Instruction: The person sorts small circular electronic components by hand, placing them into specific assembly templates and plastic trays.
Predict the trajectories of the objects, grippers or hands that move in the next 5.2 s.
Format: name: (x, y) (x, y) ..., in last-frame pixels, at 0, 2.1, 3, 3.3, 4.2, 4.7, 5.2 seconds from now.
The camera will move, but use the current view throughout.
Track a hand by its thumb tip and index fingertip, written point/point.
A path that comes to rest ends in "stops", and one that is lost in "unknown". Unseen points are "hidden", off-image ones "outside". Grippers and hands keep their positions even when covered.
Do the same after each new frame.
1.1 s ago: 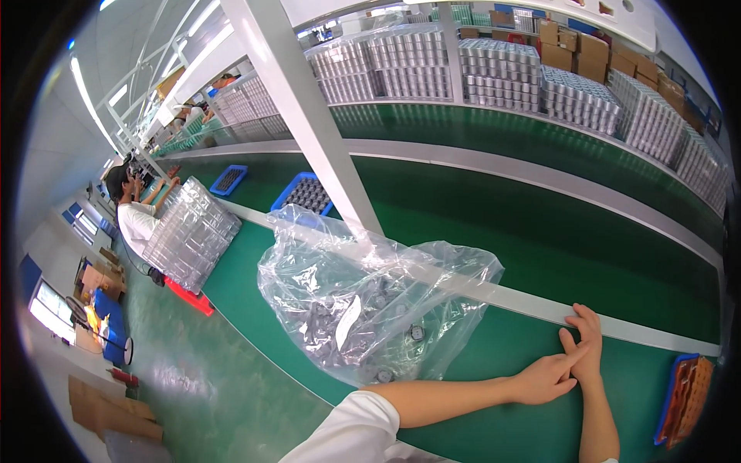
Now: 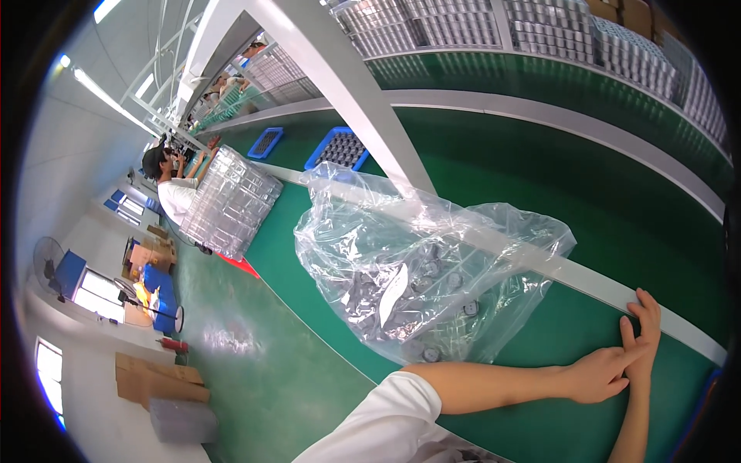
orange assembly template: hidden hidden (568, 366) (570, 371) (560, 384) stops
clear plastic bag of components: (423, 272) (423, 272) (385, 260) (418, 281) stops
left hand: (619, 384)/(647, 342) (608, 371)/(611, 363) (404, 237)/(383, 217) (461, 289)/(437, 236) (475, 279)/(465, 250) (449, 270)/(448, 246) (566, 352)/(564, 346)

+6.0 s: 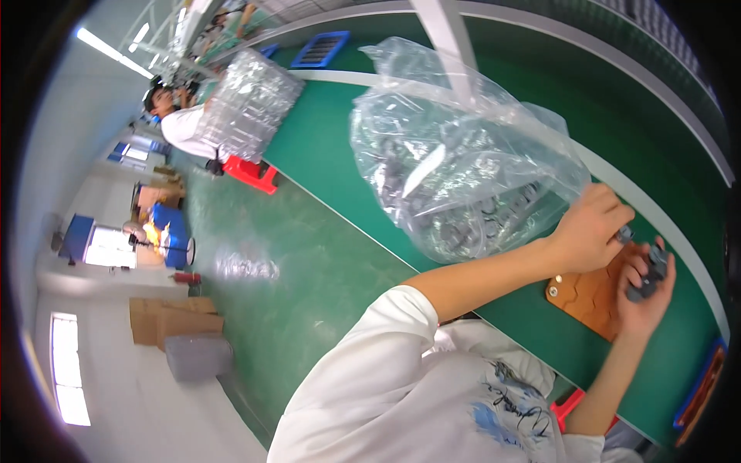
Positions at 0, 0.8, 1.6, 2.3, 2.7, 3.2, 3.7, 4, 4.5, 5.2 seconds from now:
round gray component: (624, 234) hidden (596, 240) (588, 234) (586, 233) (583, 233) (584, 230) (583, 233) hidden hidden
round gray component: hidden hidden hidden hidden (612, 274) (612, 274) (612, 274) (612, 274) (612, 258) (599, 244)
left hand: (618, 241)/(627, 222) (595, 256)/(603, 233) (589, 252)/(603, 231) (580, 241)/(595, 223) (583, 235)/(595, 217) (575, 239)/(592, 224) (575, 237)/(596, 236) (573, 237)/(591, 225) (591, 257)/(613, 241) (595, 249)/(605, 233)
right hand: (667, 256)/(656, 235) (622, 267)/(630, 244) (627, 266)/(635, 246) (610, 271)/(619, 250) (620, 263)/(625, 249) (621, 266)/(624, 252) (622, 265)/(624, 252) (638, 262)/(640, 245) (610, 284)/(618, 255) (613, 288)/(620, 264)

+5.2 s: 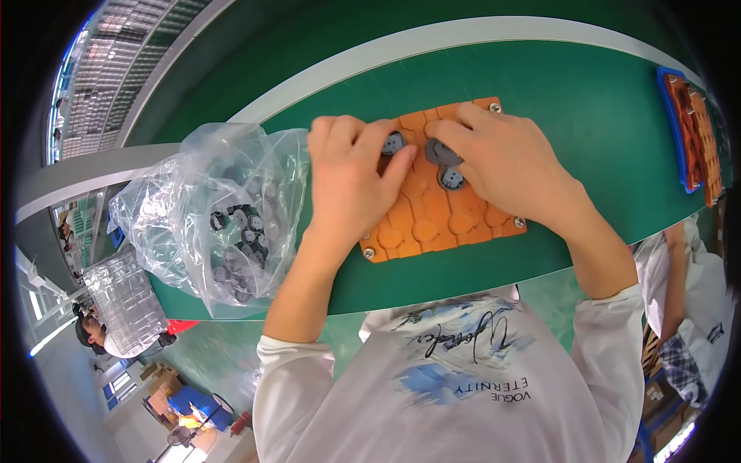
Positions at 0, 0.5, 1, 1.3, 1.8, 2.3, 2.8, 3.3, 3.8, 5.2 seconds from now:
round gray component: (393, 144) (408, 145) stops
round gray component: (440, 150) (445, 139) (438, 131) (438, 131) (438, 131) (438, 131) (438, 132) (440, 132) hidden hidden
round gray component: hidden hidden (489, 79) (498, 72) (489, 108) (475, 121) (473, 122) (474, 121) hidden hidden
left hand: (398, 148)/(389, 125) (403, 155)/(411, 129) (402, 153)/(410, 127) (399, 151)/(404, 130) (393, 154)/(395, 123) (410, 147)/(403, 126) (426, 142)/(440, 121) (432, 147)/(441, 120) (483, 135)/(488, 119) (488, 121)/(486, 112)
right hand: (467, 156)/(447, 127) (466, 144)/(463, 128) (492, 84)/(477, 61) (501, 75)/(502, 70) (490, 100)/(494, 97) (481, 123)/(492, 108) (483, 129)/(489, 113) (486, 124)/(487, 109) (529, 52)/(512, 38) (505, 71)/(512, 56)

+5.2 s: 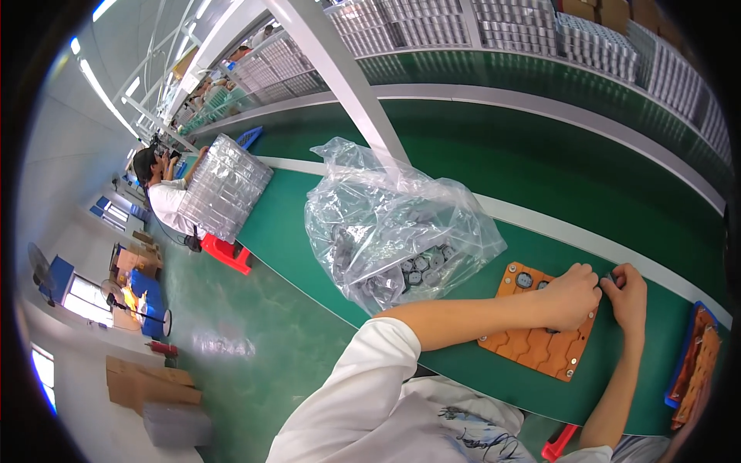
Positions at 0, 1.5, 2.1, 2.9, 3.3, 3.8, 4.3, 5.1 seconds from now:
round gray component: hidden hidden hidden hidden hidden (535, 320) (519, 308) (509, 309)
left hand: (583, 308)/(585, 302) (561, 300)/(567, 269) (537, 335)/(542, 324) (537, 327)/(540, 312) (535, 330)/(539, 313) (532, 328)/(536, 310) (514, 324)/(527, 297) (500, 316)/(515, 300)
right hand: (609, 283)/(618, 275) (565, 320)/(575, 301) (550, 339)/(562, 321) (549, 350)/(559, 340) (560, 338)/(570, 326) (562, 335)/(571, 320) (559, 331)/(568, 314) (550, 347)/(566, 327)

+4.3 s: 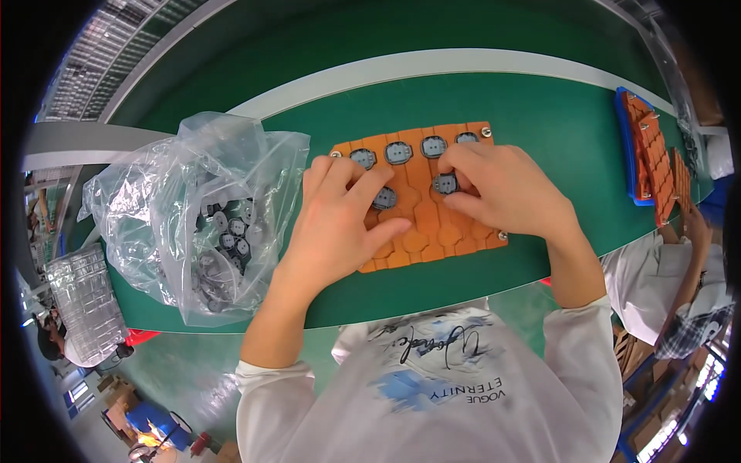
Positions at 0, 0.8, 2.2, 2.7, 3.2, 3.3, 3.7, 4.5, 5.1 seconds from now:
round gray component: (383, 198) (371, 207) hidden hidden hidden hidden hidden (375, 202) (375, 202)
round gray component: (446, 183) (449, 201) hidden hidden hidden hidden hidden (408, 201) (408, 201)
round gray component: hidden hidden (516, 114) (442, 176) (452, 179) (452, 184) (459, 192) (449, 191) (442, 193)
left hand: (391, 220)/(383, 181) (366, 224)/(370, 196) (418, 211)/(423, 201) (418, 212)/(419, 206) (418, 204)/(423, 193) (420, 206)/(424, 196) (422, 211)/(424, 191) (251, 236)/(238, 214) (228, 209)/(213, 184)
right hand: (456, 194)/(454, 169) (456, 220)/(462, 185) (532, 79)/(510, 80) (465, 164)/(438, 140) (456, 188)/(440, 163) (456, 190)/(445, 168) (465, 198)/(456, 160) (454, 206)/(457, 182) (479, 157)/(478, 136)

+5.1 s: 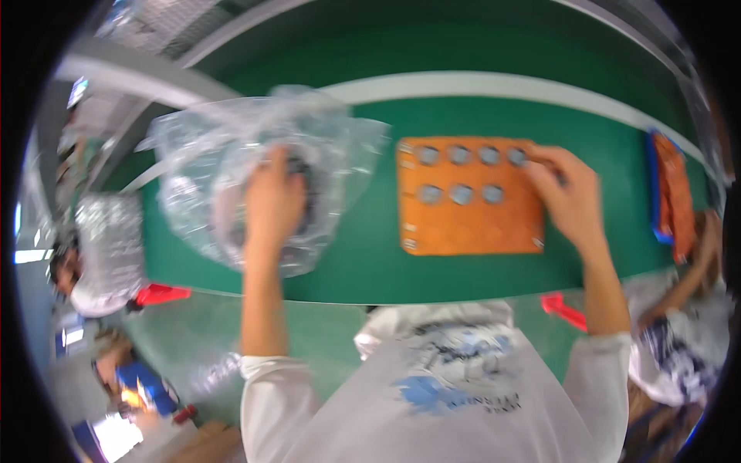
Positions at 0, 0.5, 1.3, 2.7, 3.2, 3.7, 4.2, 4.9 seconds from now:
round gray component: hidden (560, 152) (558, 198) (526, 203) (523, 199) stops
round gray component: hidden (550, 196) (573, 208) (549, 215) (549, 206) (556, 207) (555, 208) (575, 193)
round gray component: hidden hidden hidden (472, 232) (462, 219) (441, 238) (441, 238) hidden
left hand: (297, 175)/(289, 150) (308, 161)/(300, 146) (467, 236)/(475, 220) (461, 238)/(479, 221) (451, 229)/(470, 204) (429, 242)/(444, 227) (426, 243)/(443, 228) (430, 242)/(432, 238)
right hand: (529, 172)/(529, 155) (558, 156)/(557, 136) (561, 209)/(566, 187) (534, 214)/(531, 186) (526, 215)/(519, 187) (529, 212)/(526, 185) (528, 209)/(529, 183) (565, 200)/(568, 181)

